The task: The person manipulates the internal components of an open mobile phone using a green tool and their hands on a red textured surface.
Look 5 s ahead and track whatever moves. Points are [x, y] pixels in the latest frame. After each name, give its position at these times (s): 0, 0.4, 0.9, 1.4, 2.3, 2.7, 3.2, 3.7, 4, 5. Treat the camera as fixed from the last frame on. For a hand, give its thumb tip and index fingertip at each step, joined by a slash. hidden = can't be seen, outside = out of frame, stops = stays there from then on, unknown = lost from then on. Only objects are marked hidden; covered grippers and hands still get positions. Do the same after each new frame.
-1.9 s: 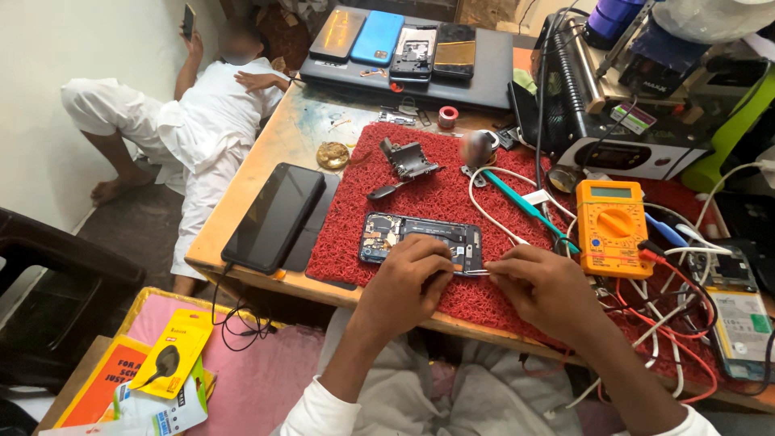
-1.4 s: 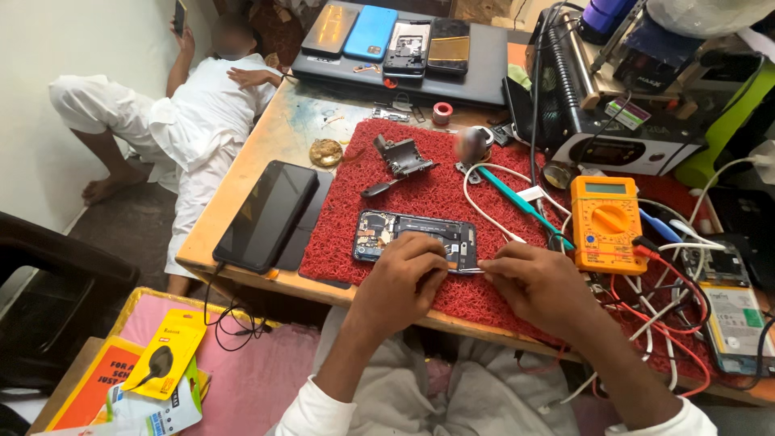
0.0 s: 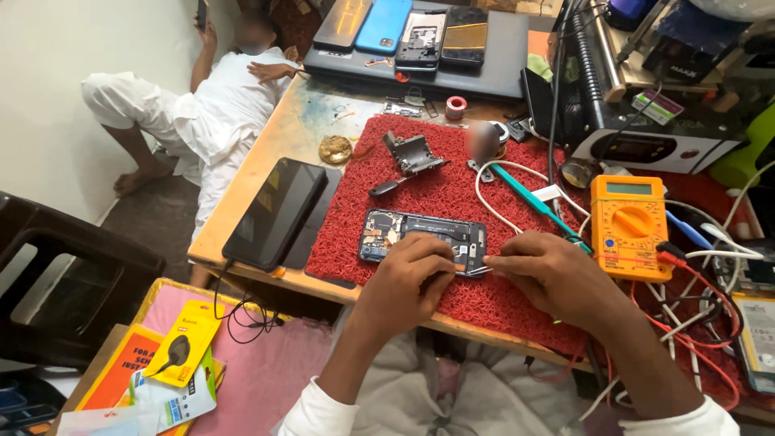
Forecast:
open blue smartphone: [423, 241] [423, 241] [424, 243] [424, 243] [424, 243] [422, 243] [422, 240] [408, 262] [408, 281] [397, 265]
green screwdriver: hidden hidden [553, 320] [553, 320] [553, 320] [553, 320] [553, 320] [542, 295] [551, 254] [531, 258]
right hand: [504, 276]/[487, 262] [508, 282]/[486, 264] [503, 277]/[490, 266] [502, 277]/[490, 264] [504, 278]/[486, 263] [501, 281]/[488, 267] [504, 269]/[496, 256] [553, 314]/[519, 290] [537, 271]/[545, 238] [517, 267]/[551, 218]

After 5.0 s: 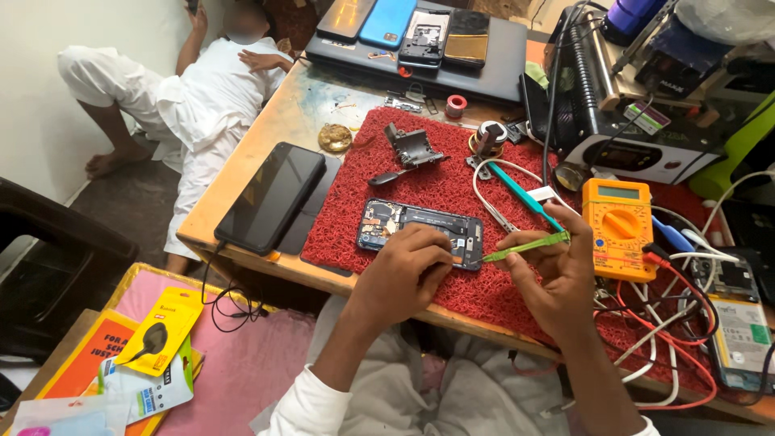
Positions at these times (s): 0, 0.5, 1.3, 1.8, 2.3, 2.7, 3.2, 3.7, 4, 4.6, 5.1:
open blue smartphone: [420, 234] [410, 243] [395, 247] [401, 245] [409, 244] [382, 224] stops
green screwdriver: [527, 247] [494, 246] [498, 252] [514, 249] [552, 264] [544, 265] [510, 277] [497, 228] [512, 224] [612, 241] [606, 250]
left hand: [449, 271]/[448, 264] [447, 273]/[446, 264] [448, 272]/[448, 267] [449, 272]/[447, 264] [463, 275]/[459, 245] [449, 241]/[447, 236] [375, 150]/[368, 147] [368, 221]/[368, 215] [370, 251]/[370, 236] [470, 242]/[463, 149] [460, 262]/[440, 170]
right hand: [511, 257]/[547, 210] [482, 248]/[497, 237] [491, 251]/[491, 229] [510, 257]/[508, 238] [555, 269]/[565, 260] [546, 271]/[557, 263] [507, 284]/[516, 276] [486, 258]/[492, 258] [509, 239]/[511, 234] [607, 242]/[615, 232] [582, 251]/[602, 228]

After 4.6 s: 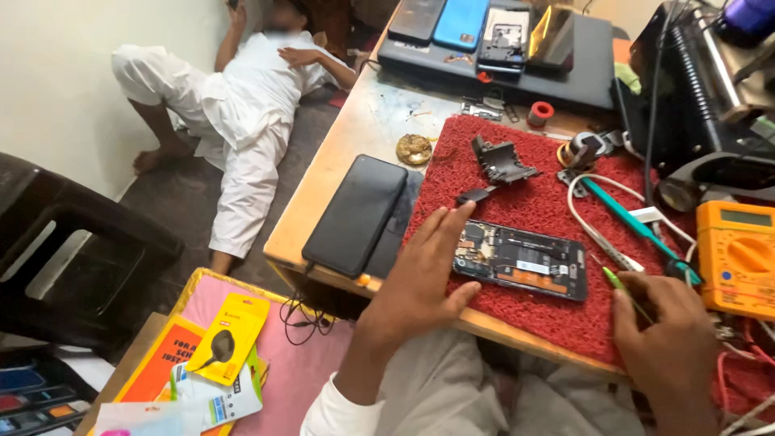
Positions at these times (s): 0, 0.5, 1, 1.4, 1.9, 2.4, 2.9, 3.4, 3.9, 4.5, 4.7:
open blue smartphone: [519, 260] [519, 260] [479, 257] [474, 268] [415, 287] [413, 314] [389, 324] [402, 324] stops
green screwdriver: [622, 291] [613, 301] [560, 300] [515, 300] [515, 300] [515, 300] [515, 300] hidden hidden hidden hidden
left hand: [477, 289]/[467, 201] [466, 309]/[444, 222] [453, 271]/[424, 210] [453, 266]/[416, 229] [388, 266]/[408, 244] [411, 278]/[447, 271] [385, 284]/[403, 255] [399, 288]/[410, 263] [403, 292]/[420, 282] [406, 292]/[419, 278] [409, 292]/[422, 278]
right hand: [620, 290]/[628, 280] [593, 300]/[612, 277] [516, 294]/[518, 269] [485, 300]/[488, 278] [418, 341]/[429, 302] [555, 245]/[534, 227] [559, 244]/[545, 233] [432, 268]/[425, 253] [431, 277]/[429, 259] stops

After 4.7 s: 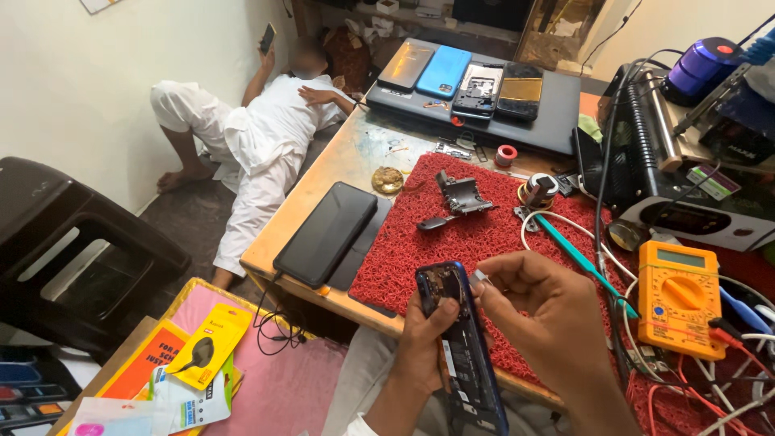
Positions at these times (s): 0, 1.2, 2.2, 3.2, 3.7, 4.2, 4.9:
open blue smartphone: [461, 348] [465, 350] [465, 353] [470, 351] [469, 354] [471, 351] [489, 342]
small metal pry blade: [478, 281] [488, 285] [493, 291] [495, 287] [497, 289] [497, 281] [510, 271]
left hand: [453, 301]/[464, 286] [461, 306]/[462, 284] [460, 307]/[466, 290] [469, 305]/[473, 284] [469, 305]/[477, 286] [470, 302]/[483, 289] [496, 303]/[492, 284]
right hand: [481, 292]/[480, 275] [495, 293]/[489, 275] [504, 291]/[494, 275] [503, 295]/[498, 275] [509, 290]/[499, 274] [510, 279]/[497, 271] [514, 277]/[509, 263]

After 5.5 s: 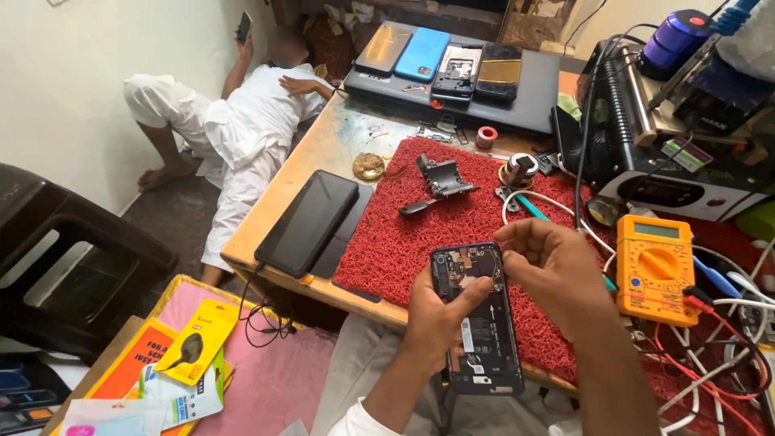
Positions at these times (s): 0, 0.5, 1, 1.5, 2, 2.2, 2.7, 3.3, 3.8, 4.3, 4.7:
open blue smartphone: [477, 319] [476, 317] [479, 316] [479, 315] [480, 320] [482, 315] [479, 321] [484, 310] [509, 257] [457, 263] [461, 272]
small SIM card tray: hidden [504, 251] [507, 249] [533, 215] [461, 151] [442, 165] hidden hidden hidden hidden hidden
left hand: [487, 282]/[477, 263] [485, 280]/[478, 262] [489, 279]/[480, 264] [485, 279]/[478, 269] [490, 289]/[479, 269] [494, 288]/[485, 270] [489, 284]/[480, 270] [460, 255]/[470, 254] [488, 269]/[463, 227] [444, 255]/[458, 235] [459, 266]/[458, 233]
right hand: [506, 258]/[497, 241] [517, 249]/[502, 243] [528, 250]/[515, 245] [545, 213]/[537, 204] [479, 157]/[475, 152] [453, 169]/[449, 164] [530, 178]/[532, 174] [498, 348]/[495, 321] [500, 295]/[519, 274] [574, 208]/[572, 198] [535, 226]/[532, 215]

